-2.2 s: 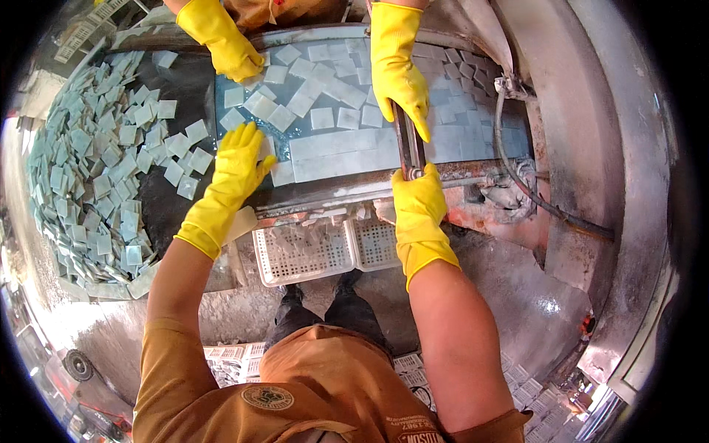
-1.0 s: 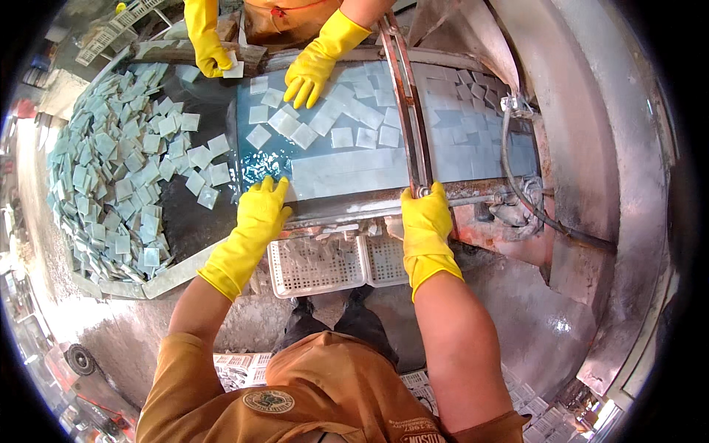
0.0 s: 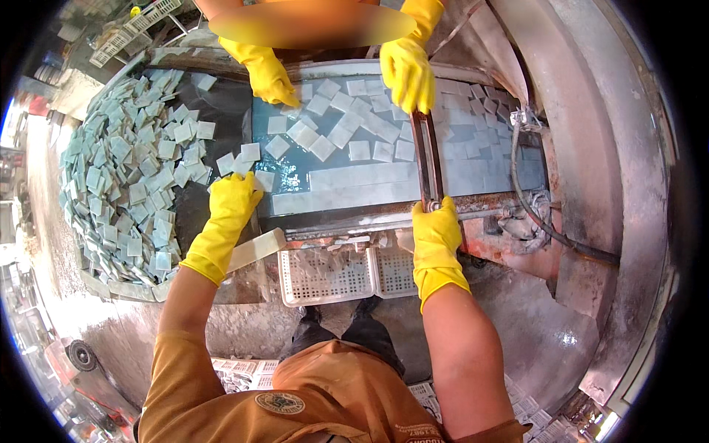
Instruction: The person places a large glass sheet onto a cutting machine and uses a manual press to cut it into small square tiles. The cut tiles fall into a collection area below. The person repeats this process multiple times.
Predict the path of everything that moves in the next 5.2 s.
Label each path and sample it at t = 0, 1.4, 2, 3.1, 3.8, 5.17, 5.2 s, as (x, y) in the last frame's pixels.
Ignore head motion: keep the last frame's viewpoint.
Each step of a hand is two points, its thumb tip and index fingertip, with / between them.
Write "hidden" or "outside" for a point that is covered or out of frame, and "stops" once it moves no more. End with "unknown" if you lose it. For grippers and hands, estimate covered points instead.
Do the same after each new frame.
left hand: (259, 194)/(252, 177) (285, 189)/(284, 175) (295, 187)/(291, 182) (293, 211)/(298, 185) (265, 202)/(269, 180) (229, 210)/(211, 183) (228, 210)/(211, 184)

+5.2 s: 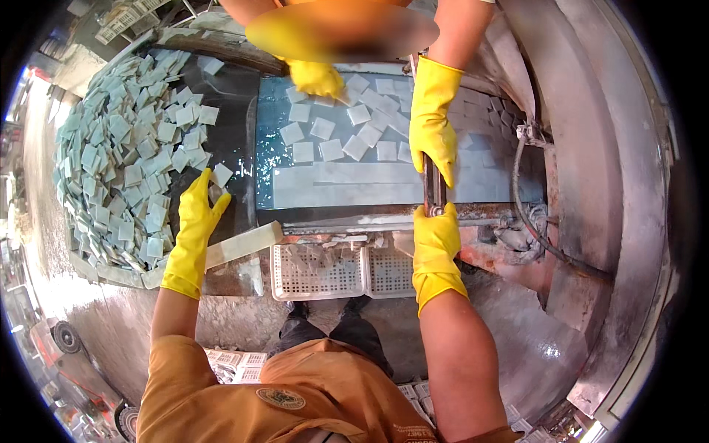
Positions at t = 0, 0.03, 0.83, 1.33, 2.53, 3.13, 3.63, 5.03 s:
small square glass tile: (222, 175) (222, 175) (229, 176) (239, 220) (262, 191) hidden hidden hidden
small square glass tile: (215, 194) (215, 194) (237, 204) (254, 216) (264, 195) hidden hidden hidden
left hand: (225, 199)/(209, 170) (224, 199)/(208, 171) (234, 184)/(220, 165) (243, 218)/(215, 190) (262, 206)/(263, 169) (298, 177)/(280, 141) (347, 190)/(333, 159) (391, 161)/(387, 139)

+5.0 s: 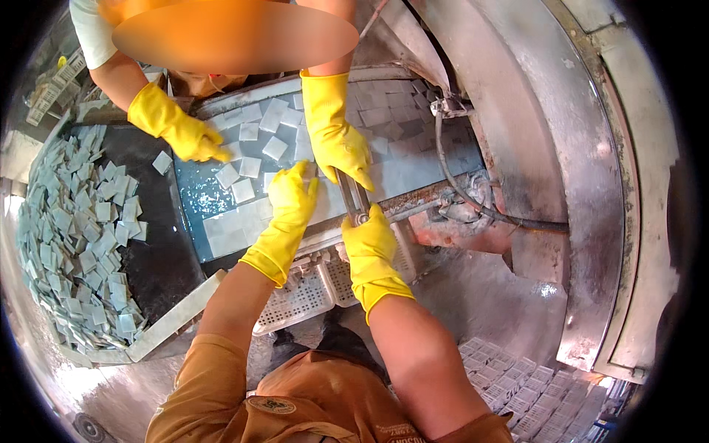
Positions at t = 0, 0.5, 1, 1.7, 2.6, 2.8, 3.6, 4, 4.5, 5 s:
small square glass tile: (275, 148) (274, 142) (269, 171) (271, 284) hidden hidden hidden hidden hidden hidden
small square glass tile: hidden hidden hidden hidden hidden hidden (209, 188) (224, 183) (280, 169) (280, 169)
left hand: (313, 178)/(303, 158) (312, 155)/(299, 150) (265, 173)/(262, 163) (256, 260)/(256, 242) (320, 204)/(287, 174) (295, 211)/(272, 178) (211, 201)/(193, 177) (280, 197)/(252, 177) (231, 190)/(216, 170) (238, 197)/(219, 173)

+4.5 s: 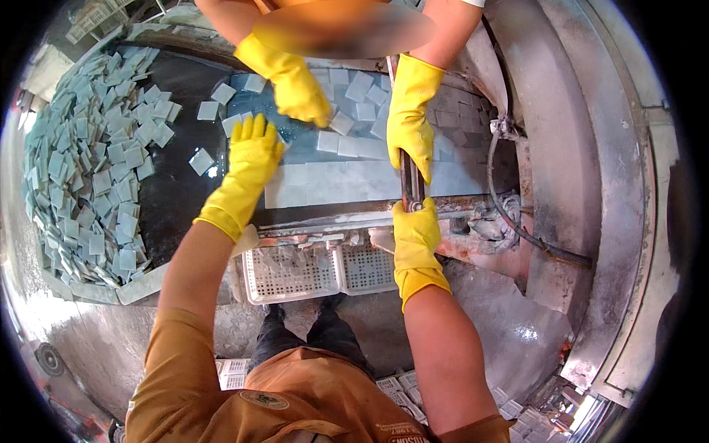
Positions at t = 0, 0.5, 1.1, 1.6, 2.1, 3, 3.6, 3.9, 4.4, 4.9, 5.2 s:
left hand: (282, 147)/(273, 123) (289, 156)/(279, 126) (333, 169)/(322, 137) (325, 152)/(321, 126) (276, 156)/(278, 133) (302, 215)/(286, 177) (310, 159)/(317, 132) (316, 162)/(327, 137) (310, 175)/(318, 143) (287, 154)/(294, 128) (309, 166)/(307, 132)

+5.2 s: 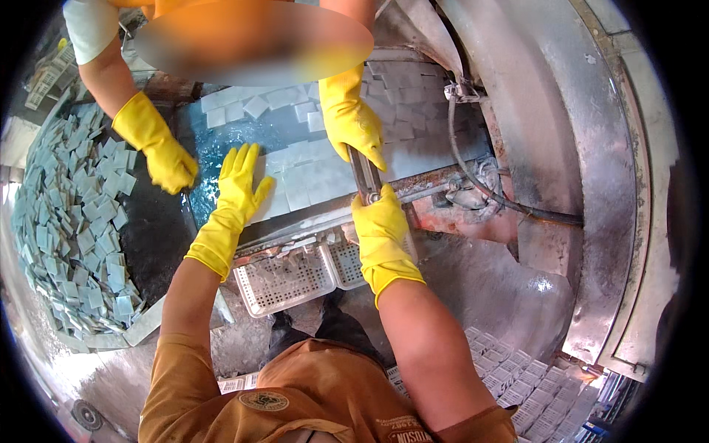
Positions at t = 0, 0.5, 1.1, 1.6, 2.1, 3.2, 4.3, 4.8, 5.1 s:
left hand: (264, 179)/(254, 148) (248, 180)/(249, 152) (321, 130)/(319, 101) (299, 128)/(293, 119) (341, 162)/(329, 127) (169, 188)/(146, 168) (260, 160)/(246, 136) (330, 143)/(313, 114) (293, 144)/(288, 114)
right hand: (358, 196)/(378, 192) (356, 197)/(377, 193) (358, 198)/(379, 194) (352, 200)/(373, 195) (358, 199)/(379, 192) (372, 189)/(393, 186) (368, 193)/(391, 188) (361, 195)/(383, 194) (360, 197)/(382, 191)

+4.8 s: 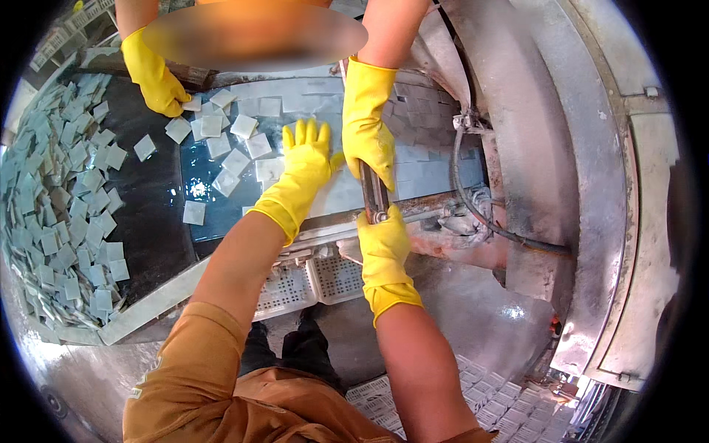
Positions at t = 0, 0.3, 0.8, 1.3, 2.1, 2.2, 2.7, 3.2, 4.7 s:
left hand: (337, 157)/(324, 125) (299, 153)/(299, 121) (353, 180)/(340, 143) (365, 153)/(354, 137) (254, 194)/(256, 173) (260, 191)/(262, 170) (315, 216)/(319, 194) (311, 226)/(315, 200) (266, 197)/(252, 170)

